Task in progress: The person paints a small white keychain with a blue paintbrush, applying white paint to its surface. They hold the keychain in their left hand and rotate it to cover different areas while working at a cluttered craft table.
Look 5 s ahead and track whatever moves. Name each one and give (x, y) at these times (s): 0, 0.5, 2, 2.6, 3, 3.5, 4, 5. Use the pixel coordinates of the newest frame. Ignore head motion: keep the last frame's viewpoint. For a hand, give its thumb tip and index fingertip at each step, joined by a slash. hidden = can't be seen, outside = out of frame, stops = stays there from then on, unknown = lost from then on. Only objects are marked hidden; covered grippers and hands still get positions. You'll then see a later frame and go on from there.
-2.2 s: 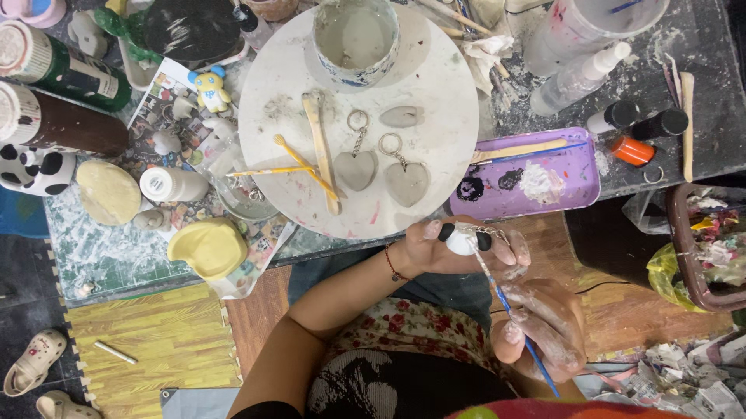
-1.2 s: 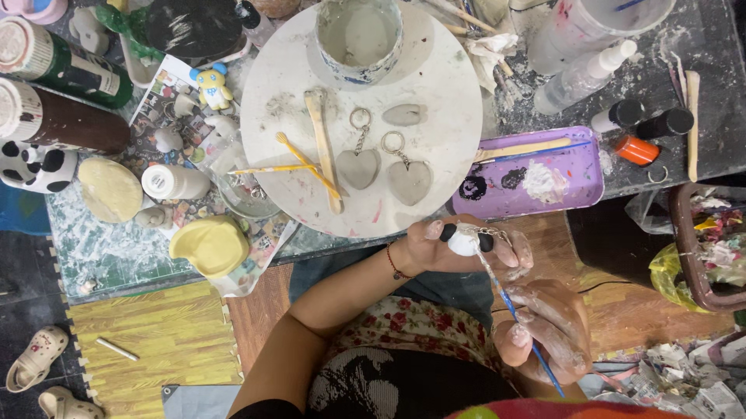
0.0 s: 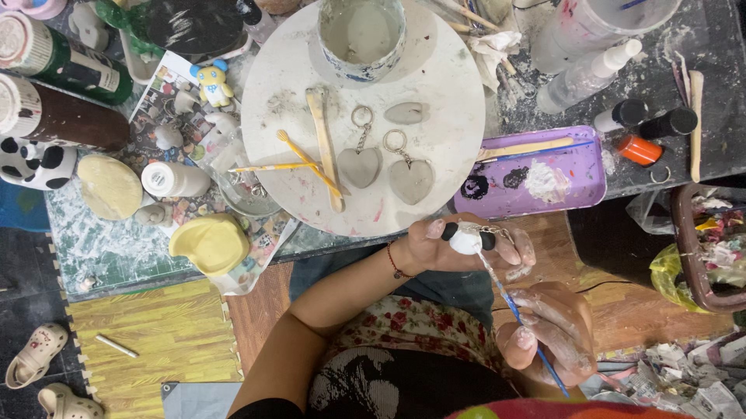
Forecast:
white and black panda keychain: (467, 239) (467, 238) (467, 224) (468, 224) (466, 233) stops
left hand: (438, 224)/(509, 263) (436, 223)/(511, 262) (434, 202)/(509, 244) (434, 202)/(509, 244) (435, 221)/(513, 247) (435, 227)/(510, 253) stops

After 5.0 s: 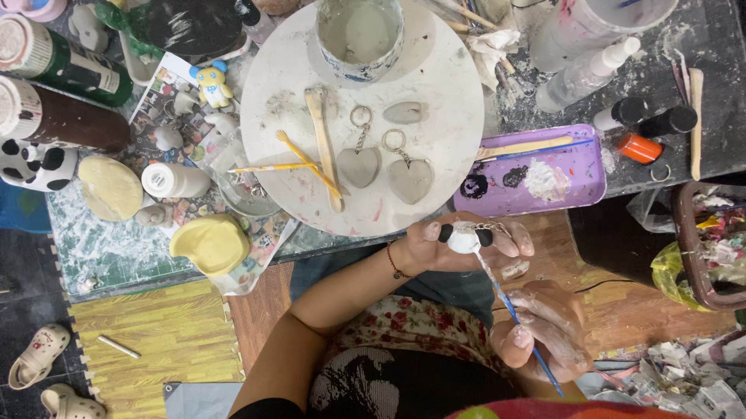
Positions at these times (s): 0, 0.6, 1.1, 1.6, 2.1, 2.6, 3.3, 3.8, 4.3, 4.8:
white and black panda keychain: (464, 237) (465, 238) (465, 236) (471, 227) (479, 215) (481, 214) (486, 216) (489, 214) (492, 209) (494, 209)
thin blue paintbrush: (518, 321) (520, 322) (524, 322) (533, 323) (526, 316) (532, 316) (534, 317) (539, 315) (540, 315) (544, 312)
left hand: (433, 227)/(510, 255) (434, 228)/(512, 254) (433, 225)/(510, 253) (438, 223)/(516, 235) (446, 214)/(516, 187) (450, 209)/(528, 196) (456, 221)/(529, 205) (473, 227)/(528, 202) (479, 223)/(527, 189) (481, 222)/(531, 179)
right hand: (522, 319)/(529, 310) (525, 320)/(537, 313) (531, 320)/(541, 312) (545, 334)/(551, 320) (524, 317)/(527, 308) (522, 304)/(523, 299) (531, 310)/(541, 307) (543, 308)/(548, 301) (540, 313)/(536, 302) (545, 304)/(540, 297)

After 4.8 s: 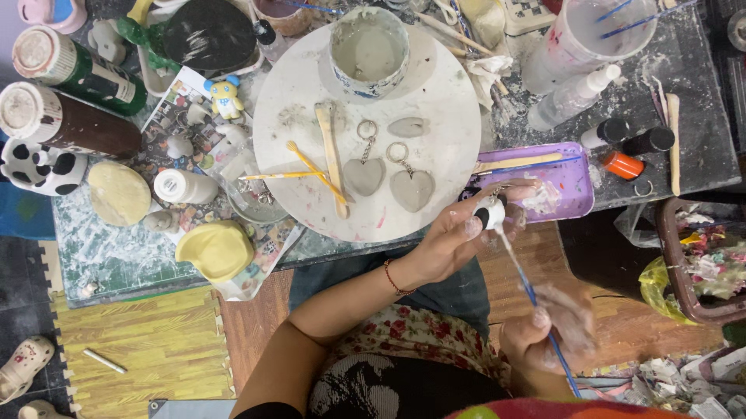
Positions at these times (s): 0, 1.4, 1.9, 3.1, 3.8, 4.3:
thin blue paintbrush: (537, 312) (551, 311) (535, 311) (527, 309) (522, 309) (520, 310)
left hand: (478, 224)/(522, 186) (451, 204)/(517, 207) (453, 204)/(505, 213) (454, 203)/(521, 203) (454, 204)/(519, 193) (457, 210)/(525, 198)
right hand: (538, 304)/(533, 299) (553, 308)/(549, 300) (534, 305)/(537, 303) (513, 295)/(529, 293) (508, 295)/(518, 295) (508, 300)/(514, 298)

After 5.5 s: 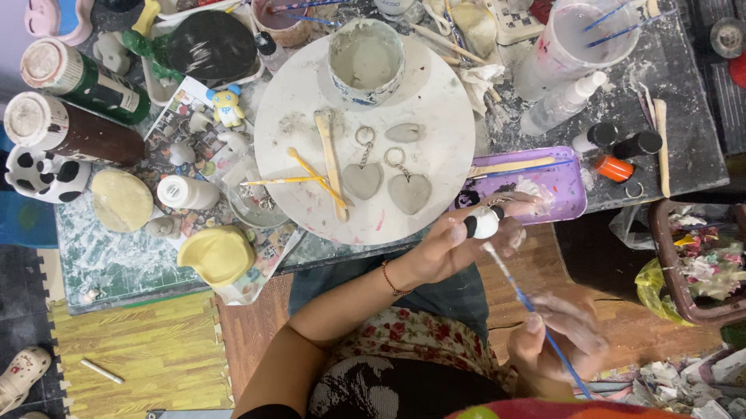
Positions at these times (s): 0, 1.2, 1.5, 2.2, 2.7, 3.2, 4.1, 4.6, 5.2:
white and black panda keychain: (484, 222) (481, 239) (474, 246) (478, 248) (478, 245) (481, 246) (482, 248) (482, 248) (489, 251)
thin blue paintbrush: (537, 319) (594, 318) (626, 306) (596, 290) (604, 303) (597, 297) (594, 301) (600, 307) (608, 326)
left hand: (460, 224)/(517, 206) (485, 271)/(513, 215) (490, 288)/(491, 212) (490, 290)/(503, 218) (489, 289)/(505, 216) (489, 289)/(506, 219) (491, 290)/(507, 222) (489, 291)/(507, 221) (494, 291)/(513, 224)
right hand: (528, 307)/(532, 307) (597, 319)/(615, 315) (626, 303)/(623, 299) (587, 283)/(593, 279) (601, 298)/(603, 289) (586, 292)/(595, 280) (580, 294)/(590, 286) (598, 303)/(613, 295) (591, 308)/(610, 303)

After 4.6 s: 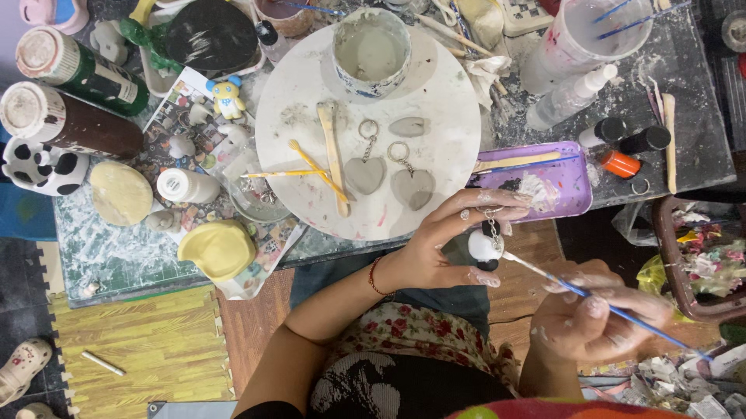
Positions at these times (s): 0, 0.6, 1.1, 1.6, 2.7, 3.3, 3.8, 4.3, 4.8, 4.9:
thin blue paintbrush: (605, 305) (614, 324) (613, 321) (614, 327) (614, 326) (617, 331) (610, 328) (623, 342) (597, 339) (585, 334)
left hand: (494, 289)/(512, 218) (498, 289)/(518, 221) (500, 290)/(521, 223) (499, 290)/(519, 225) (499, 292)/(521, 225) (500, 294)/(521, 227) (500, 295)/(521, 227) (507, 286)/(511, 218) (507, 271)/(507, 205) (505, 273)/(507, 205)
right hand: (604, 301)/(618, 293) (597, 306)/(615, 301) (591, 303)/(613, 298) (609, 312)/(621, 310) (606, 312)/(620, 309) (608, 313)/(618, 312) (601, 314)/(615, 312) (624, 333)/(639, 316) (596, 325)/(611, 325) (579, 326)/(595, 325)

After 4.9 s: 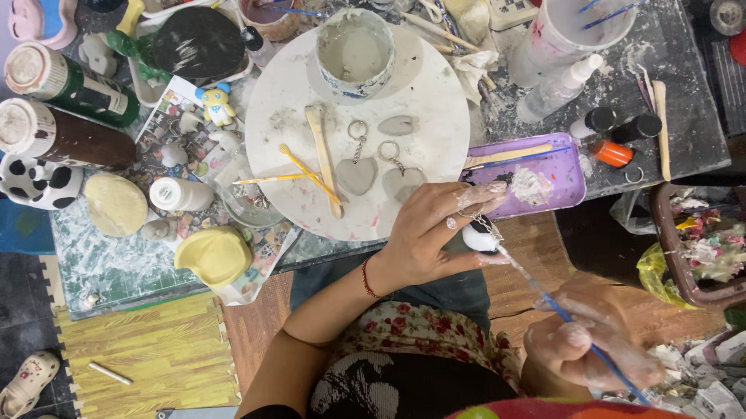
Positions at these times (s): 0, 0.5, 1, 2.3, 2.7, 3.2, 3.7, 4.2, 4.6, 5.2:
thin blue paintbrush: (576, 326) (531, 324) (528, 320) (617, 275) (618, 274) (617, 276) (621, 277) (618, 275) (619, 272) (619, 284)
left hand: (495, 267)/(492, 200) (495, 263)/(493, 196) (494, 256)/(492, 188) (495, 278)/(497, 202) (494, 279)/(498, 203) (493, 279)/(497, 203) (494, 278)/(497, 207) (493, 278)/(496, 209) (495, 277)/(499, 207) (491, 282)/(503, 209)
right hand: (571, 318)/(586, 316) (521, 317)/(534, 318) (518, 316)/(531, 309) (612, 261)/(614, 261) (616, 257)/(617, 260) (614, 260)/(618, 259) (624, 265)/(630, 264) (608, 257)/(620, 256) (619, 259)/(620, 260) (618, 271)/(622, 266)

